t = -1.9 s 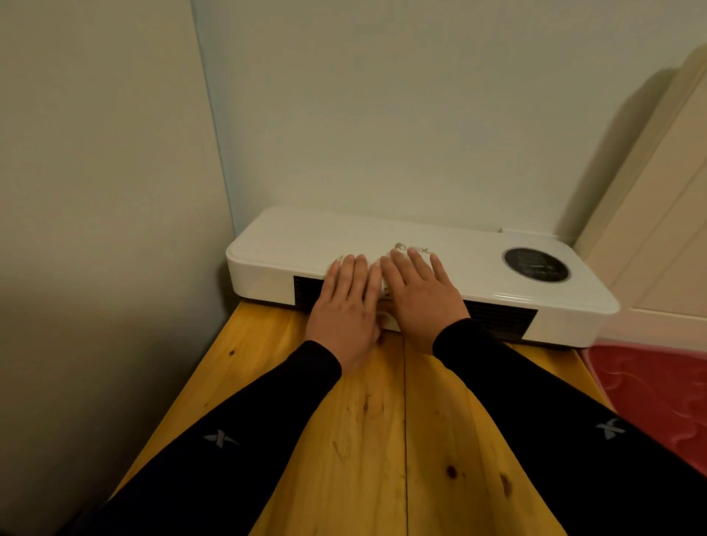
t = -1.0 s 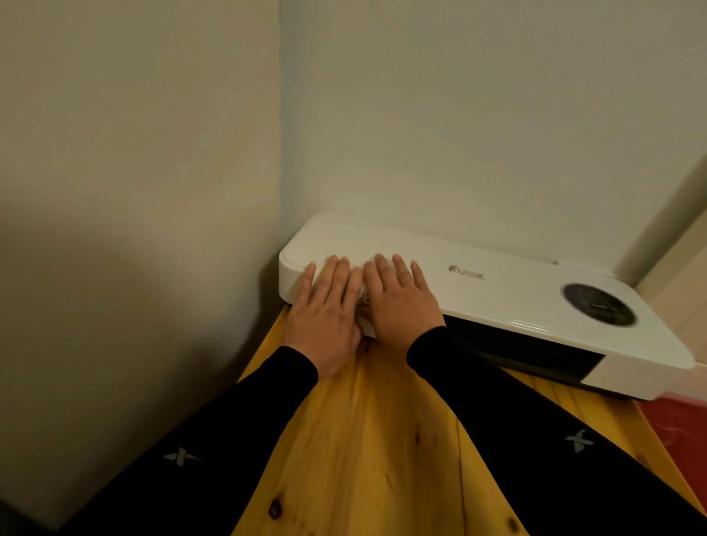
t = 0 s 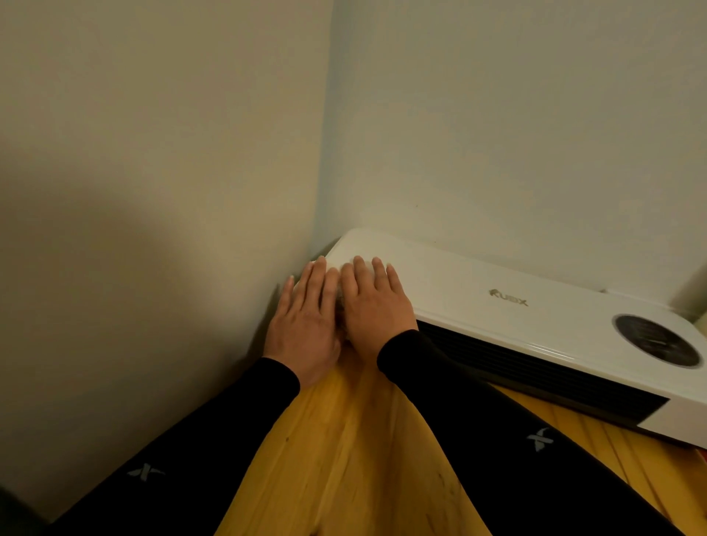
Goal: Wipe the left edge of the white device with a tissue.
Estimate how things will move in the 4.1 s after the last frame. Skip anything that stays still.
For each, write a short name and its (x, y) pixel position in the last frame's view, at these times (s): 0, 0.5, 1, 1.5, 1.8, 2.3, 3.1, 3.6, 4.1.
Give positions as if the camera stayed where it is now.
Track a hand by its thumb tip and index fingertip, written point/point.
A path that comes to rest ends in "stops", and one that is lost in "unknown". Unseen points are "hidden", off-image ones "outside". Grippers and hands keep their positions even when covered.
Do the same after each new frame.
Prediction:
white tissue: (337, 296) (348, 292) (359, 298) (338, 284) (332, 268) (332, 253) (333, 256) (344, 249) (346, 246)
left hand: (343, 317)/(331, 267) (365, 311)/(333, 270) (383, 303)/(343, 276) (351, 282)/(320, 259) (336, 269)/(318, 254) (332, 257)/(329, 267) (344, 244)/(338, 256) (357, 236)/(349, 247) (358, 233)/(349, 244)
right hand: (345, 297)/(348, 262) (368, 311)/(365, 268) (402, 340)/(391, 292) (370, 325)/(361, 279) (345, 316)/(345, 266) (334, 295)/(339, 252) (325, 263)/(348, 238) (340, 253)/(360, 231) (340, 252)/(358, 230)

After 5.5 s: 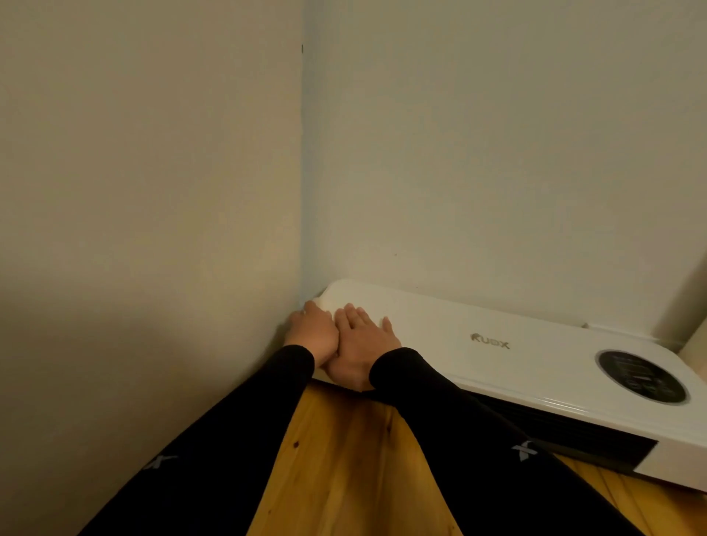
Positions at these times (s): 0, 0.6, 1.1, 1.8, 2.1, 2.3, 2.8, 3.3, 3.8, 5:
white tissue: (319, 308) (325, 308) (349, 300) (358, 291) (355, 294) (356, 302) (365, 326) (368, 331) (377, 309) (381, 295)
left hand: (325, 311)/(312, 308) (336, 314)/(323, 295) (351, 294)/(343, 278) (348, 290)/(347, 274) (352, 295)/(353, 278) (352, 303)/(352, 285) (363, 329)/(364, 306) (371, 329)/(377, 314) (377, 320)/(383, 293) (382, 308)/(386, 280)
right hand: (319, 356)/(337, 305) (319, 353)/(345, 306) (334, 326)/(359, 291) (354, 294)/(375, 281) (357, 302)/(365, 283) (356, 311)/(365, 291) (369, 340)/(382, 319) (381, 354)/(381, 338) (384, 333)/(386, 306) (393, 315)/(397, 290)

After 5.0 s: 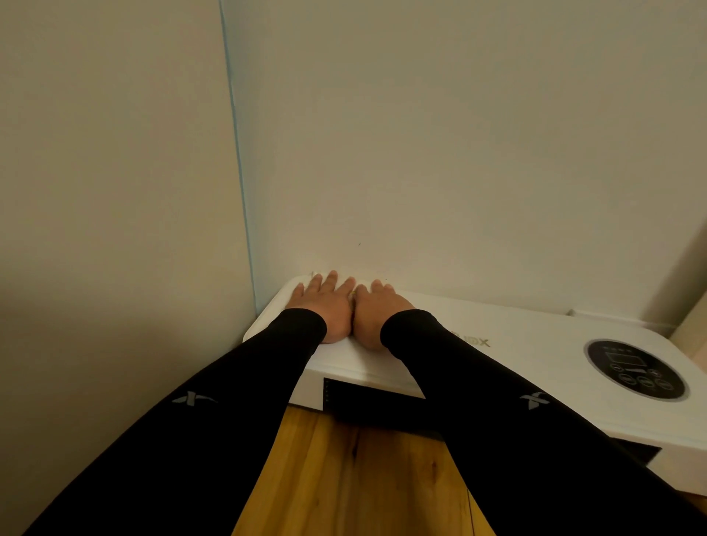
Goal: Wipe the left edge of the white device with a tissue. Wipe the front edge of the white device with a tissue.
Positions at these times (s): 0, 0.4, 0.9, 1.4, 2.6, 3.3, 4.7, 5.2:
white tissue: (345, 292) (349, 302) (357, 337) (375, 356) (394, 310) (393, 305) (411, 363) (434, 360)
left hand: (346, 307)/(351, 273) (347, 312)/(353, 282) (359, 354)/(361, 311) (380, 371)/(382, 326) (395, 320)/(397, 290) (393, 319)/(395, 285) (415, 372)/(410, 331) (438, 376)/(435, 328)
right hand: (359, 314)/(363, 284) (359, 325)/(367, 296) (365, 372)/(377, 331) (396, 395)/(394, 339) (403, 336)/(407, 302) (407, 327)/(407, 296) (425, 396)/(426, 350) (444, 393)/(446, 346)

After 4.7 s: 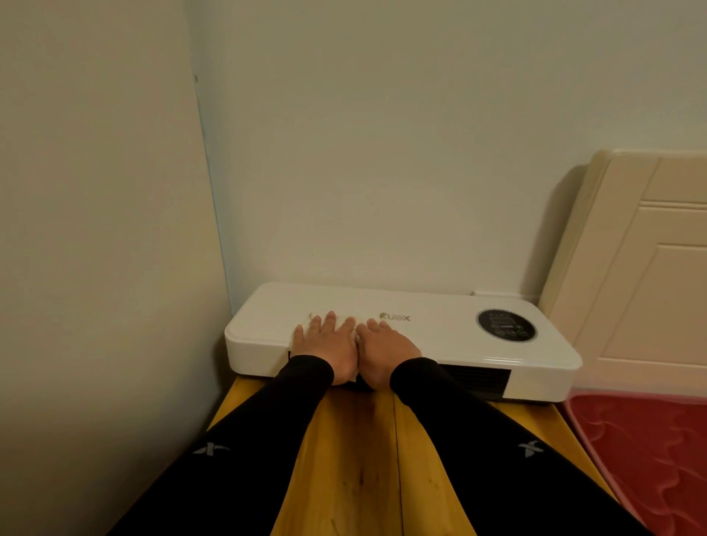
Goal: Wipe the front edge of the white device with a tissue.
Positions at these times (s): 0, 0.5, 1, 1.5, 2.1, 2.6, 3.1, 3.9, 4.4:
white tissue: (350, 335) (367, 332) (380, 316) (388, 304) (391, 300) (395, 305) (401, 319) (408, 335) (407, 330)
left hand: (352, 339)/(350, 313) (369, 342)/(368, 310) (380, 325)/(379, 297) (387, 307)/(386, 287) (389, 301)/(388, 283) (394, 305)/(390, 287) (400, 321)/(395, 298) (407, 343)/(401, 312) (406, 333)/(402, 307)
right hand: (360, 356)/(362, 326) (375, 354)/(377, 323) (391, 334)/(390, 309) (396, 318)/(397, 296) (398, 312)/(400, 292) (401, 315)/(405, 297) (411, 335)/(412, 311) (413, 358)/(419, 325) (415, 345)/(418, 322)

